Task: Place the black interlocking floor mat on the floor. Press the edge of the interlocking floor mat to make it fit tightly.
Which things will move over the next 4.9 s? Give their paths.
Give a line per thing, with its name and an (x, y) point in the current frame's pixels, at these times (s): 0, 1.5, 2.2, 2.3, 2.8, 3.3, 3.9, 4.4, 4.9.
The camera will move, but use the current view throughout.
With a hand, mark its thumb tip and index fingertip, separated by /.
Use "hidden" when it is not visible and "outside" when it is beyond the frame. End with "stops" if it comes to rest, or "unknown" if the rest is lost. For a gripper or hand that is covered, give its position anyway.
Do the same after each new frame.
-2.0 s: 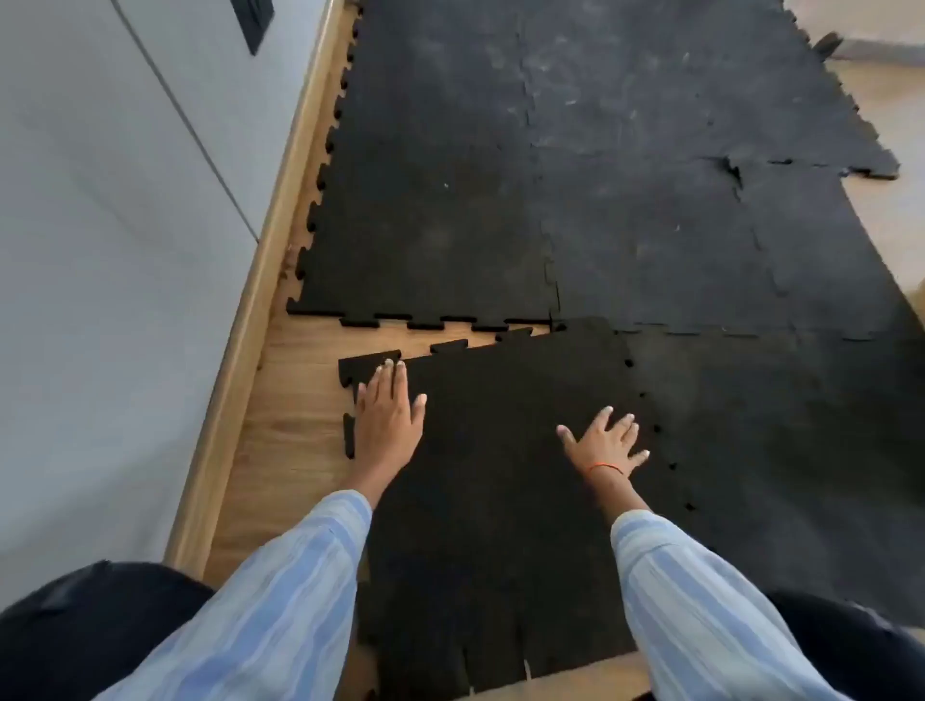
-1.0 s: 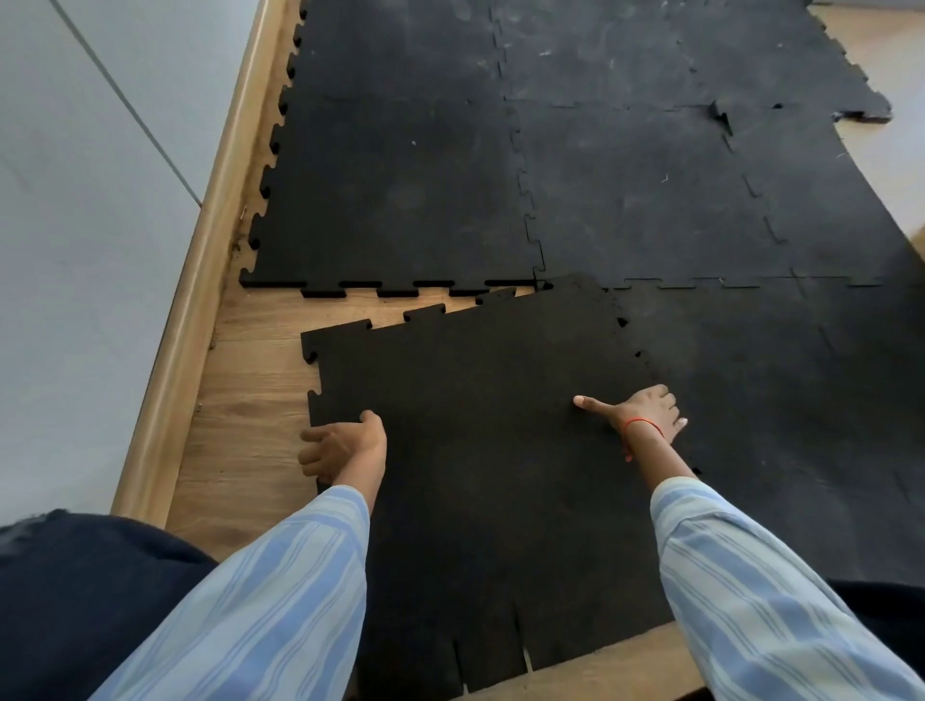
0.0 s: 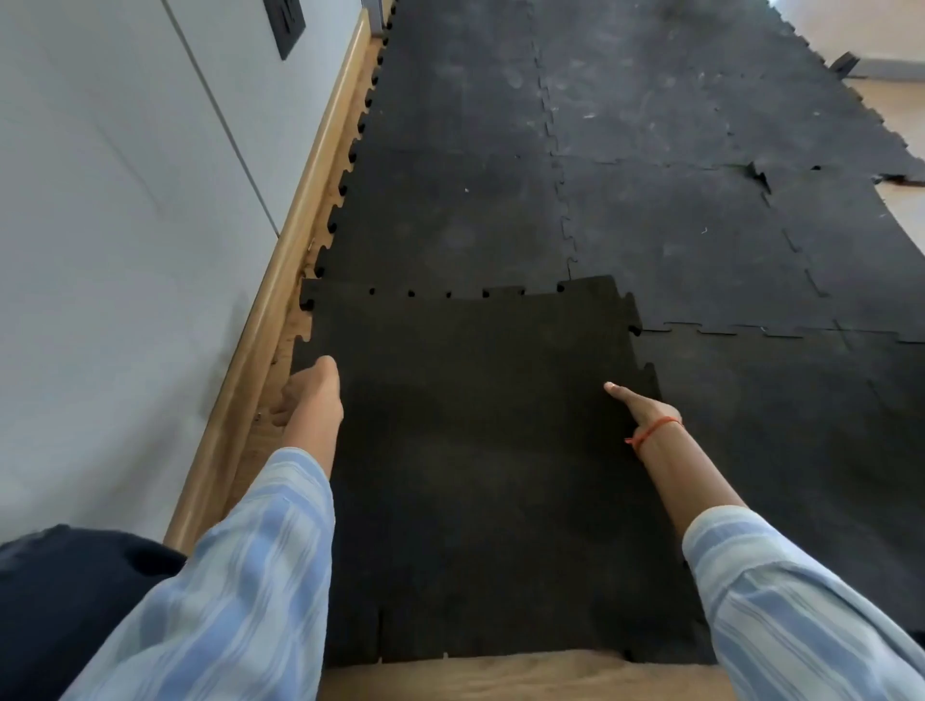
black interlocking floor mat: (484, 448) (457, 451) (475, 437) (470, 431) (460, 427) (456, 433) (453, 438) (442, 438) (445, 441)
left hand: (324, 366)/(305, 379) (428, 450)/(379, 390) (443, 356)/(388, 303) (438, 342)/(383, 286) (416, 346)/(356, 292) (408, 346)/(350, 292) (406, 353)/(346, 301) (406, 354)/(350, 307) (410, 359)/(398, 303)
right hand: (600, 381)/(639, 412) (483, 427)/(545, 366) (524, 351)/(605, 331) (528, 355)/(605, 334) (527, 331)/(594, 336) (525, 363)/(600, 351) (525, 372)/(592, 357) (518, 375)/(561, 336) (444, 352)/(426, 306)

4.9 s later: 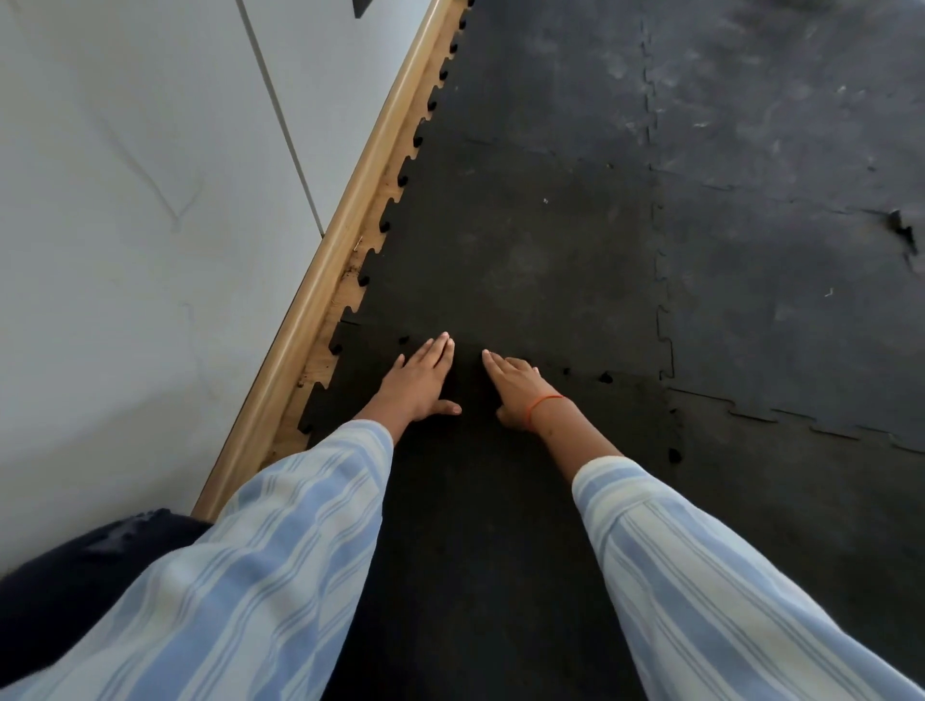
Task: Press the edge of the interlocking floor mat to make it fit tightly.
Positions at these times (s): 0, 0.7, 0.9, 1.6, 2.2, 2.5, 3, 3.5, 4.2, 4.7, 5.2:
black interlocking floor mat: (484, 520) (480, 510) (476, 510) (484, 505) (491, 517) (494, 501) (495, 501) (507, 506) (504, 518) (490, 535) (479, 544)
left hand: (457, 410)/(451, 337) (453, 413)/(450, 344) (454, 414)/(449, 344) (508, 403)/(525, 358) (534, 417)/(543, 374) (593, 432)/(602, 392) (593, 432)/(601, 390) (628, 461)/(651, 426) (657, 539)/(682, 502) (691, 624)/(676, 519) (692, 694)/(678, 544)
right hand: (498, 410)/(485, 348) (472, 403)/(484, 343) (473, 402)/(490, 345) (533, 412)/(551, 358) (592, 416)/(634, 383) (619, 425)/(647, 395) (625, 443)/(662, 418) (640, 476)/(668, 448) (652, 569)/(689, 540) (685, 661)/(743, 653) outside

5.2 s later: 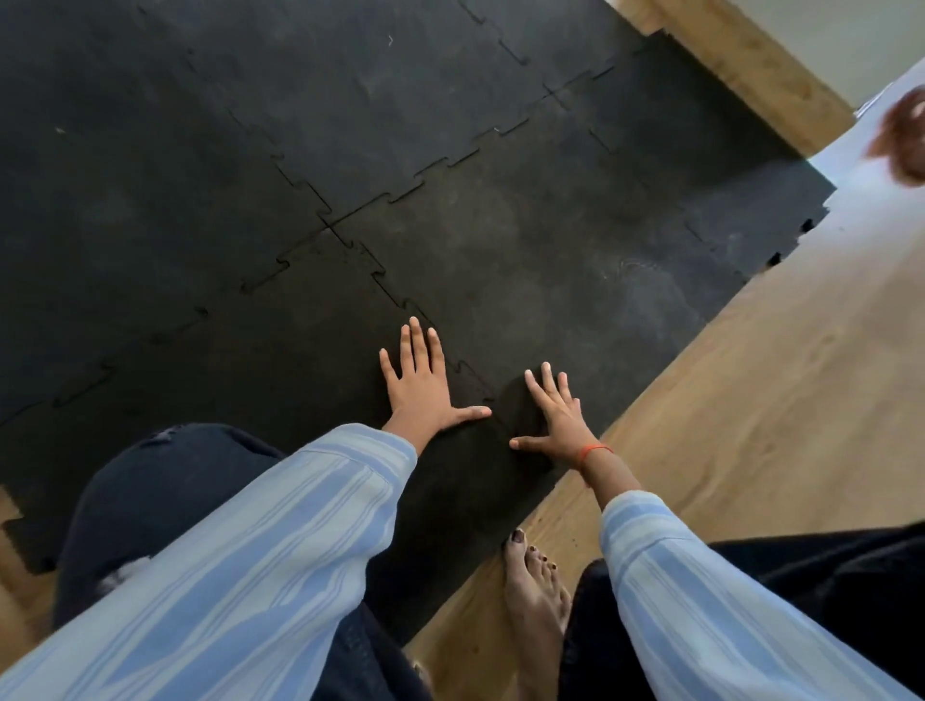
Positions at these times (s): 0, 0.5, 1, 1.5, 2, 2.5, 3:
black interlocking floor mat: (275, 477) (277, 473) (282, 468) (267, 440) (251, 419) (251, 443) (251, 443)
left hand: (492, 403)/(425, 327) (491, 427)/(429, 329) (423, 345)/(385, 303) (380, 311)/(367, 273) (322, 309)/(308, 273) (245, 340)/(202, 311) (129, 392)/(28, 416)
right hand: (512, 443)/(531, 369) (548, 470)/(543, 373) (456, 420)/(456, 372) (407, 363)/(406, 323) (348, 298)/(340, 262) (293, 286)/(285, 250) (212, 353)/(189, 320)

